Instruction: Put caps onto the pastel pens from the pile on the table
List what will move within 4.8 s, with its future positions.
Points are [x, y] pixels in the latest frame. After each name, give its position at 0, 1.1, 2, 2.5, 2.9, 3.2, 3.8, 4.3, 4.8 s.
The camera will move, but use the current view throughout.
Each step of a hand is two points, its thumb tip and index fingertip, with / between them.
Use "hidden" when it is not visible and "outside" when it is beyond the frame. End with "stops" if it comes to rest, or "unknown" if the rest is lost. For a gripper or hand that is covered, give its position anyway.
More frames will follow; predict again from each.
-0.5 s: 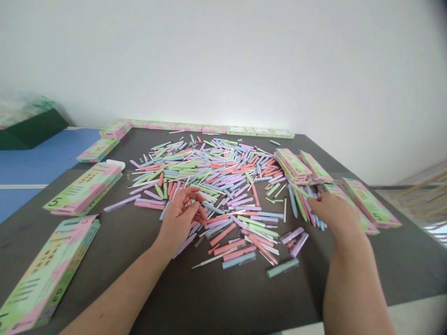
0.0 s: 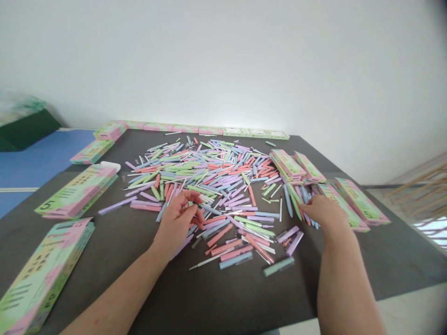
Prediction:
green pen upper barrel: hidden [248, 182] [220, 211] [219, 211] stops
small green pen clicker: hidden hidden hidden hidden [253, 201] [266, 183] [266, 186] [259, 186] [245, 194]
left hand: [201, 206]/[202, 199] [209, 209]/[210, 202] [212, 208]/[212, 213] [211, 208]/[212, 212] [209, 208]/[211, 209] stops
right hand: [300, 203]/[308, 210] [254, 192]/[251, 190] [275, 196]/[274, 199] [269, 203]/[268, 206] [254, 202]/[246, 197] [263, 187]/[256, 184] [269, 190]/[264, 187] [259, 188]/[259, 189] [245, 200]/[244, 191]

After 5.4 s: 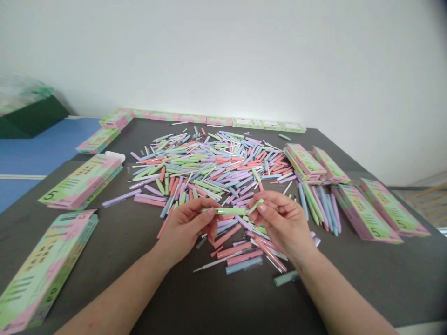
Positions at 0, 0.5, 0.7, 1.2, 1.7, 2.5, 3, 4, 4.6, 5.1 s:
green pen upper barrel: [228, 211] [231, 211] [232, 212] [232, 211] [232, 210] [233, 211] [231, 212] [223, 202] [222, 204] [222, 207]
white pen refill: hidden hidden hidden hidden hidden hidden hidden [286, 188] [283, 188] [258, 211]
left hand: [219, 212]/[220, 209] [221, 217]/[224, 210] [222, 217]/[226, 210] [228, 221]/[230, 213] [223, 218]/[228, 210] [223, 219]/[226, 211] [227, 221]/[230, 214] [221, 209]/[222, 205] [221, 212]/[221, 204] [220, 215]/[223, 206]
right hand: [259, 208]/[256, 199] [261, 207]/[264, 199] [256, 209]/[259, 204] [254, 208]/[255, 203] [253, 208]/[254, 203] [250, 209]/[249, 205] [250, 213]/[247, 206] [285, 191]/[290, 190] [280, 191]/[281, 200] [263, 217]/[256, 220]

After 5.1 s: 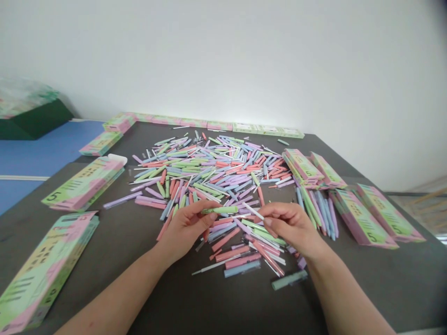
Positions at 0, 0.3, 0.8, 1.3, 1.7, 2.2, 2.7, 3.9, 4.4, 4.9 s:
green pen upper barrel: [221, 210] [221, 211] [223, 214] [231, 224] [223, 217] [227, 229] [221, 223] [220, 224] [223, 227] [223, 230]
white pen refill: [256, 214] [255, 217] [258, 219] [258, 228] [247, 217] [247, 221] [239, 217] [239, 216] [241, 220] [241, 223]
left hand: [219, 218]/[222, 209] [217, 216]/[220, 210] [218, 218]/[223, 213] [225, 227]/[233, 223] [222, 222]/[228, 218] [226, 235]/[233, 225] [223, 228]/[228, 217] [224, 229]/[231, 219] [226, 233]/[235, 224] [228, 236]/[235, 225]
right hand: [261, 221]/[254, 224] [261, 222]/[254, 224] [260, 223]/[251, 218] [245, 233]/[244, 226] [258, 223]/[259, 216] [252, 220]/[256, 220] [284, 185]/[280, 187] [260, 207]/[255, 202] [263, 216]/[260, 210] [257, 222]/[253, 218]

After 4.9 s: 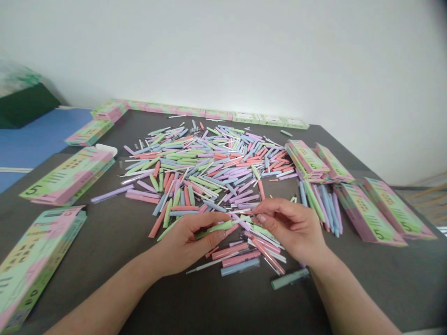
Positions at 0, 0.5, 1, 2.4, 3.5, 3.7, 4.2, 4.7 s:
green pen upper barrel: [219, 227] [222, 230] [223, 232] [214, 215] [213, 222] [214, 224] [215, 227] [218, 230]
white pen refill: [240, 220] [242, 224] [240, 226] [228, 207] [231, 214] [233, 216] [234, 222] [235, 225]
green tapered pen lower barrel: [256, 172] [256, 172] [256, 172] [254, 168] [271, 205] [279, 204] [277, 208] [261, 217]
left hand: [225, 234]/[233, 222] [227, 236]/[236, 223] [228, 238]/[243, 226] [217, 221]/[224, 211] [219, 228]/[229, 216] [219, 231]/[230, 219] [222, 233]/[234, 222] [225, 235]/[237, 225]
right hand: [257, 219]/[253, 215] [252, 223]/[250, 221] [247, 227]/[249, 221] [255, 170]/[255, 174] [272, 211]/[272, 199] [274, 211]/[276, 201] [272, 213]/[273, 203] [258, 226]/[256, 217]

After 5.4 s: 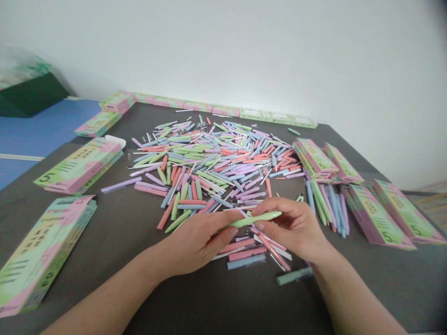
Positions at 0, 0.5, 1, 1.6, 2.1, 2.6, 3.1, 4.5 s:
green tapered pen lower barrel: [264, 217] [261, 217] [260, 216] [262, 215] [263, 217] [258, 213] [257, 214] [249, 214]
left hand: [235, 232]/[249, 220] [233, 229]/[244, 217] [233, 228]/[242, 216] [233, 230]/[246, 216] [233, 230]/[243, 217] [232, 227]/[241, 214] [232, 227]/[239, 215] [226, 219]/[236, 211]
right hand: [255, 226]/[254, 219] [249, 222]/[247, 219] [252, 222]/[249, 217] [254, 223]/[251, 217] [249, 218]/[256, 232] [255, 218]/[256, 221] [256, 218]/[256, 217] [248, 216]/[247, 223]

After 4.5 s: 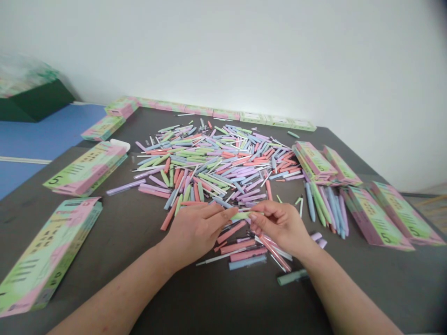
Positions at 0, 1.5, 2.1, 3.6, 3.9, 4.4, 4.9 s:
green pen upper barrel: [234, 218] [228, 199] [221, 193] [311, 163] [325, 183] [321, 191] hidden
green tapered pen lower barrel: [251, 215] [257, 197] [252, 195] [323, 179] [333, 198] [327, 205] hidden
left hand: [228, 220]/[238, 212] [219, 195]/[223, 201] [207, 186]/[219, 188] [215, 201]/[215, 187] [215, 201]/[216, 191] [214, 203]/[216, 196] [215, 203]/[216, 199]
right hand: [249, 217]/[249, 224] [272, 195]/[269, 198] [266, 195]/[262, 195] [330, 186]/[323, 190] [338, 206]/[334, 211] [335, 213]/[335, 216] [310, 205]/[314, 200]

